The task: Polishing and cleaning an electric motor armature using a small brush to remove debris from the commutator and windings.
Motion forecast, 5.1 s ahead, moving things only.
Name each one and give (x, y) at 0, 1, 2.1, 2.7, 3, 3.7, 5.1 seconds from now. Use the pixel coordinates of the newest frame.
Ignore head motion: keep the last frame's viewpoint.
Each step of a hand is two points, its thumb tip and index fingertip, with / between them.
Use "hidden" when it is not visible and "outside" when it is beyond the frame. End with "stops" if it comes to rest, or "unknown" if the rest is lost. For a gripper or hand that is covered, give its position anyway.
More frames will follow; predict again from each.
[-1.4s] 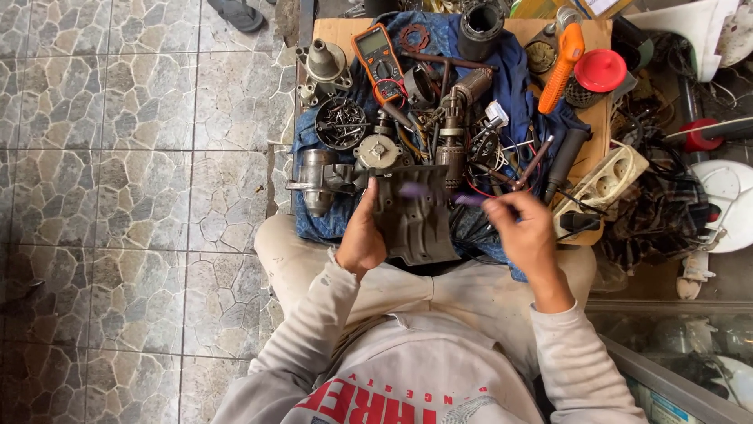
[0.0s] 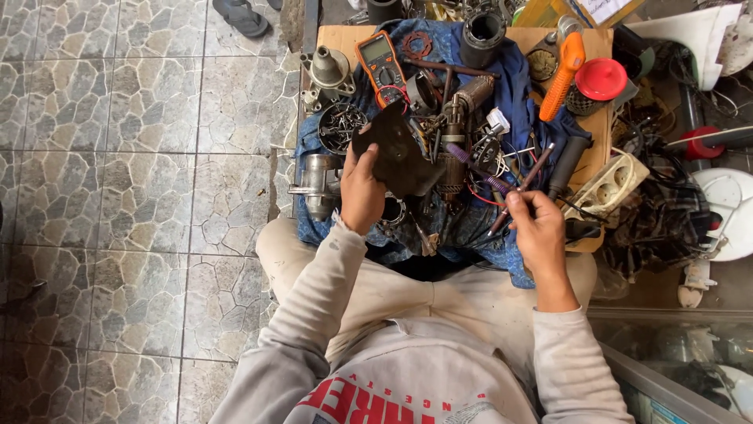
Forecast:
purple toothbrush: (494, 180) (474, 196) (438, 203) (433, 210) (428, 223) (437, 219) (450, 218)
small reddish-brown motor ring: (416, 45) hidden (404, 181) (396, 199) (399, 200) (398, 201) (394, 196)
left hand: (374, 145)/(367, 123) (423, 50)/(416, 34) (381, 155)/(407, 160) (347, 172)/(400, 169) (347, 175)/(405, 171) (351, 178)/(401, 172) (373, 178)/(395, 170)
right hand: (509, 195)/(506, 204) (499, 214)/(491, 217) (453, 227)/(449, 219) (450, 228)/(447, 217) (444, 242)/(442, 230) (453, 238)/(451, 226) (467, 235)/(467, 222)

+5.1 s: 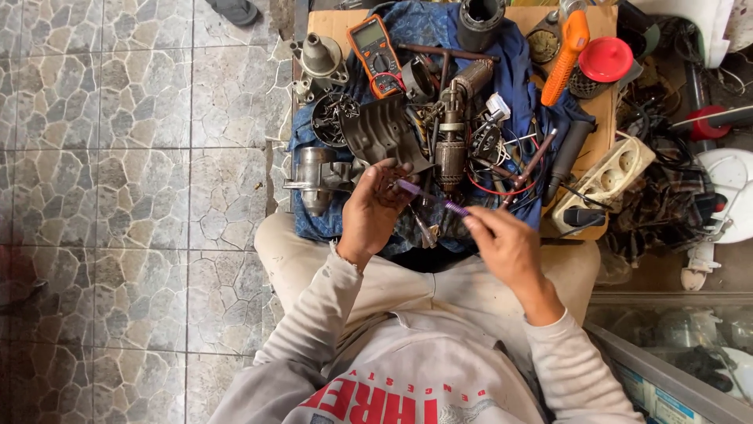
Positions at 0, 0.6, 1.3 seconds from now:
purple toothbrush: (449, 206) (479, 184) (444, 216)
right hand: (467, 222)/(467, 210) (496, 206)/(491, 194) (467, 227)/(464, 216)

